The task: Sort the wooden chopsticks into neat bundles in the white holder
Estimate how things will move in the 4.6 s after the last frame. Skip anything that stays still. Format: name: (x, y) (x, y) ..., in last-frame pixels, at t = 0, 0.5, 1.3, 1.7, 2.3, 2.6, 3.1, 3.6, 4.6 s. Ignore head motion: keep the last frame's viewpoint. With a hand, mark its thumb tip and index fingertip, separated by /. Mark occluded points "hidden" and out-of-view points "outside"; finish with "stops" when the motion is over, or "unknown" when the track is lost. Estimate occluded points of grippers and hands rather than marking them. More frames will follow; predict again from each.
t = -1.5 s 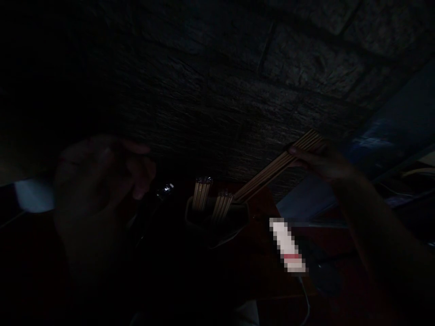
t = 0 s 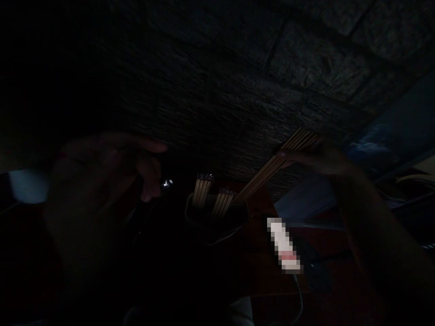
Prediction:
bundle of wooden chopsticks: (273, 167) (277, 165) (243, 189) (246, 191) (256, 188) stops
right hand: (276, 157)/(278, 152) (285, 152)/(284, 148) (240, 191)/(246, 193) (242, 194)/(238, 190) (260, 195)/(250, 186) (259, 189)/(249, 186) (258, 188)/(248, 185) (258, 188)/(248, 185) (254, 190)/(248, 189)

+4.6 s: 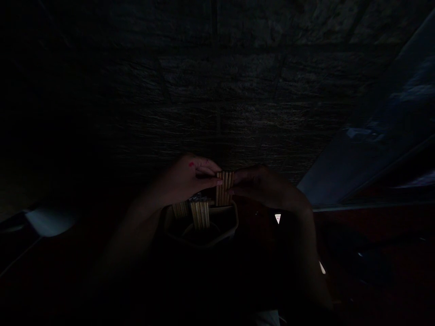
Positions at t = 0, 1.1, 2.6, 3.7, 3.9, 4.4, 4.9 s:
left hand: (224, 181)/(225, 178) (223, 184)/(226, 184) (228, 178)/(228, 169) (166, 188)/(167, 173) (164, 189)/(165, 172) (176, 188)/(177, 173) (177, 187)/(176, 172)
right hand: (229, 193)/(222, 192) (229, 194)/(219, 192) (231, 188)/(221, 185) (245, 178)/(247, 166) (228, 185)/(229, 167) (223, 182)/(220, 166) (222, 185)/(219, 165)

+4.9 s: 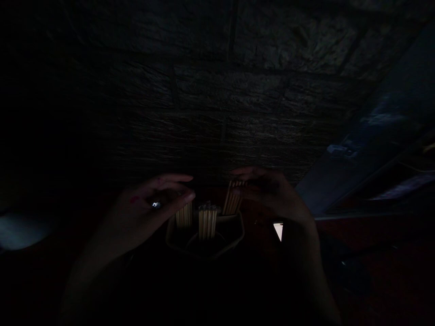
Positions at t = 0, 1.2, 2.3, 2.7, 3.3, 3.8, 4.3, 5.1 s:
left hand: (192, 194)/(189, 179) (190, 193)/(187, 178) (234, 187)/(230, 171) (234, 184)/(233, 169) (236, 186)/(237, 172) (234, 187)/(235, 176) (234, 187)/(235, 177) (231, 191)/(234, 180)
right hand: (236, 193)/(231, 174) (228, 197)/(224, 175) (240, 197)/(235, 183) (240, 195)/(236, 186) (239, 200)/(234, 194) (239, 204)/(231, 197) (237, 203)/(228, 194) (237, 206)/(228, 200)

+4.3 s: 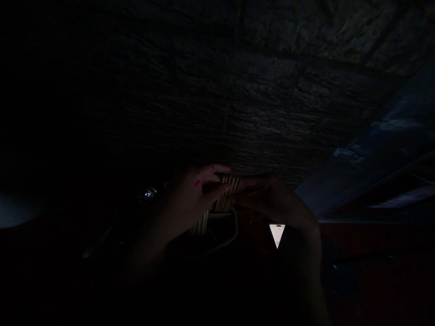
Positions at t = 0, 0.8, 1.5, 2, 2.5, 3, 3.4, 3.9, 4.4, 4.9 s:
left hand: (230, 184)/(232, 173) (226, 188)/(231, 175) (225, 182)/(229, 167) (231, 183)/(240, 165) (229, 182)/(232, 169) (227, 184)/(233, 181) (226, 181)/(231, 179) (227, 188)/(233, 182) (227, 188)/(230, 186) (226, 188)/(230, 187)
right hand: (232, 201)/(223, 191) (231, 205)/(223, 197) (226, 200)/(219, 190) (221, 201)/(213, 195) (224, 199)/(215, 193) (228, 204)/(218, 195) (229, 203)/(218, 192) (228, 207)/(218, 196) (233, 206)/(223, 197) (234, 204)/(226, 199)

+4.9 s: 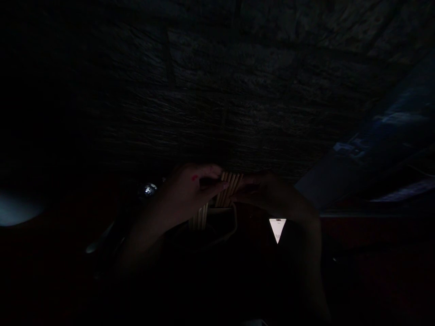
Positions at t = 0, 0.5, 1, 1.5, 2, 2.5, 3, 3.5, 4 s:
right hand: (233, 199)/(225, 193) (232, 200)/(224, 193) (229, 198)/(221, 194) (229, 198)/(221, 192) (227, 202)/(221, 195) (231, 199)/(222, 195) (223, 199)/(217, 193) (222, 195)/(214, 185) (221, 196)/(216, 192)

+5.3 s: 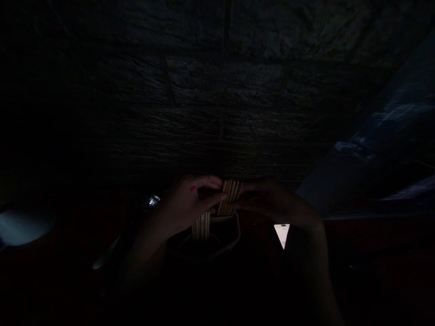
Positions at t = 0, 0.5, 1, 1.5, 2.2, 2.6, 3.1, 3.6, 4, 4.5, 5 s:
left hand: (225, 193)/(227, 190) (224, 191)/(226, 191) (225, 194)/(226, 191) (223, 194)/(225, 190) (227, 190)/(225, 173) (225, 189)/(229, 181) (228, 191)/(231, 183) (230, 189)/(234, 185) (232, 191)/(233, 189) stops
right hand: (234, 207)/(225, 199) (234, 205)/(225, 197) (233, 207)/(227, 201) (233, 206)/(226, 197) (233, 199)/(228, 196) (233, 200)/(228, 195) (235, 197)/(233, 191) (239, 190)/(233, 187) (237, 194)/(233, 190) (235, 193)/(231, 188) (235, 193)/(229, 187)

